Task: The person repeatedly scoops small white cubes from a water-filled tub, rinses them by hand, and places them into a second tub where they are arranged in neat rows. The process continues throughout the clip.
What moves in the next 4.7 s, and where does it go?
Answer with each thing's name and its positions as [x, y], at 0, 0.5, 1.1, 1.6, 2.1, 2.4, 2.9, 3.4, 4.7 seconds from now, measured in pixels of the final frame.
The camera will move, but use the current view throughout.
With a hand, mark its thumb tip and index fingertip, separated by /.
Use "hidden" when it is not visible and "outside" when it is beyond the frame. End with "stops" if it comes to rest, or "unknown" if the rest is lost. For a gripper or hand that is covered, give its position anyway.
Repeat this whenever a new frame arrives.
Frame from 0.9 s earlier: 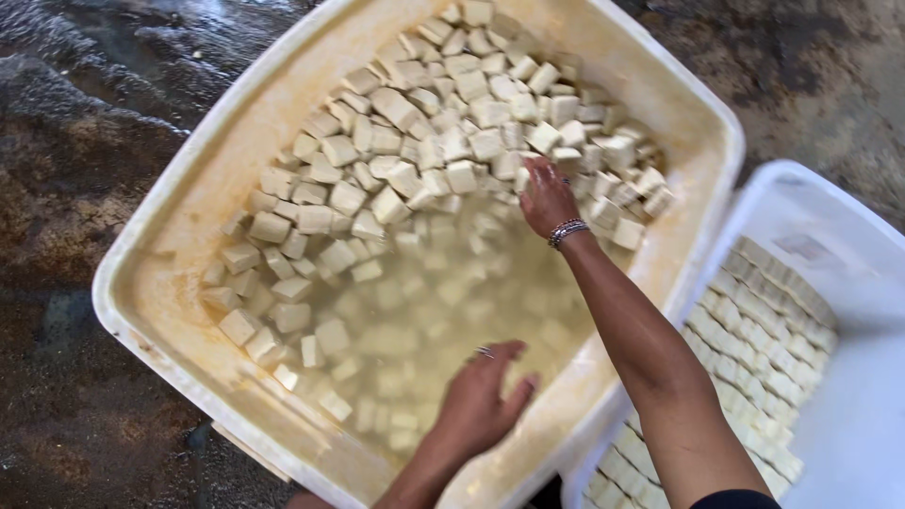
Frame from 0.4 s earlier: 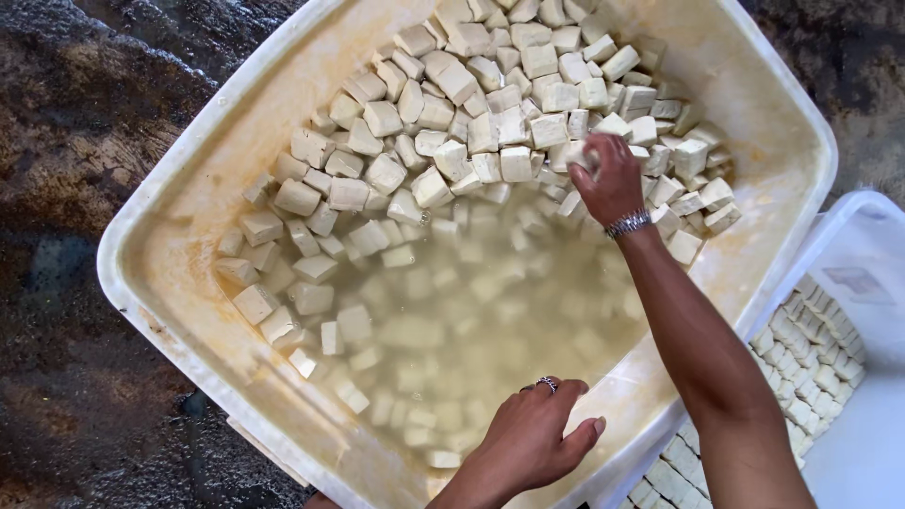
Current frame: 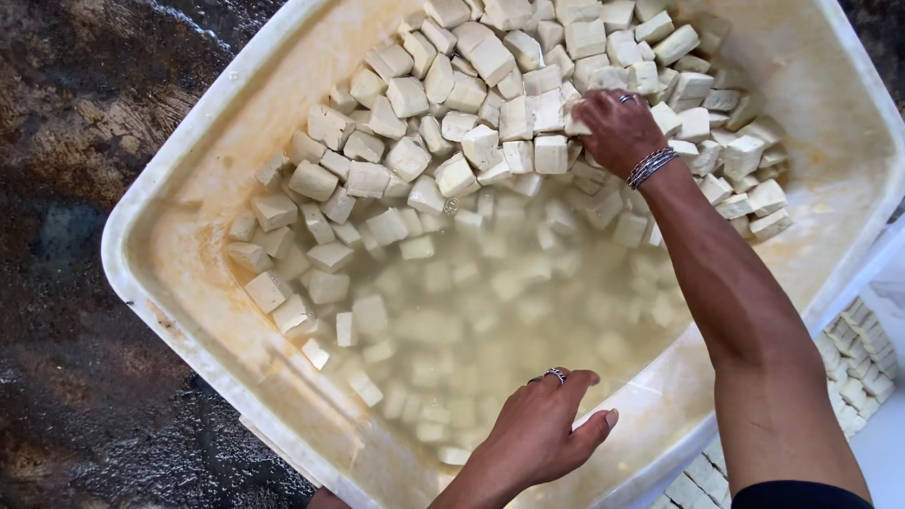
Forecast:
handful of white tofu cubes: [580, 116] [550, 157] [497, 133] [507, 110] [449, 148] [448, 152] [484, 174] [569, 276] [721, 495]
left hand: [607, 418]/[587, 385] [624, 437]/[606, 389] [610, 435]/[598, 396] [611, 422]/[606, 383] [619, 417]/[613, 375] [627, 427]/[620, 376] [632, 441]/[624, 375] [490, 314]/[500, 290] [676, 475]/[678, 453]
right hand: [582, 138]/[578, 112] [554, 161]/[537, 153] [480, 152]/[499, 118] [494, 128]/[525, 74] [468, 184]/[449, 126] [474, 205]/[450, 131] [479, 213]/[495, 139] [538, 317]/[618, 251] outside/[778, 503]

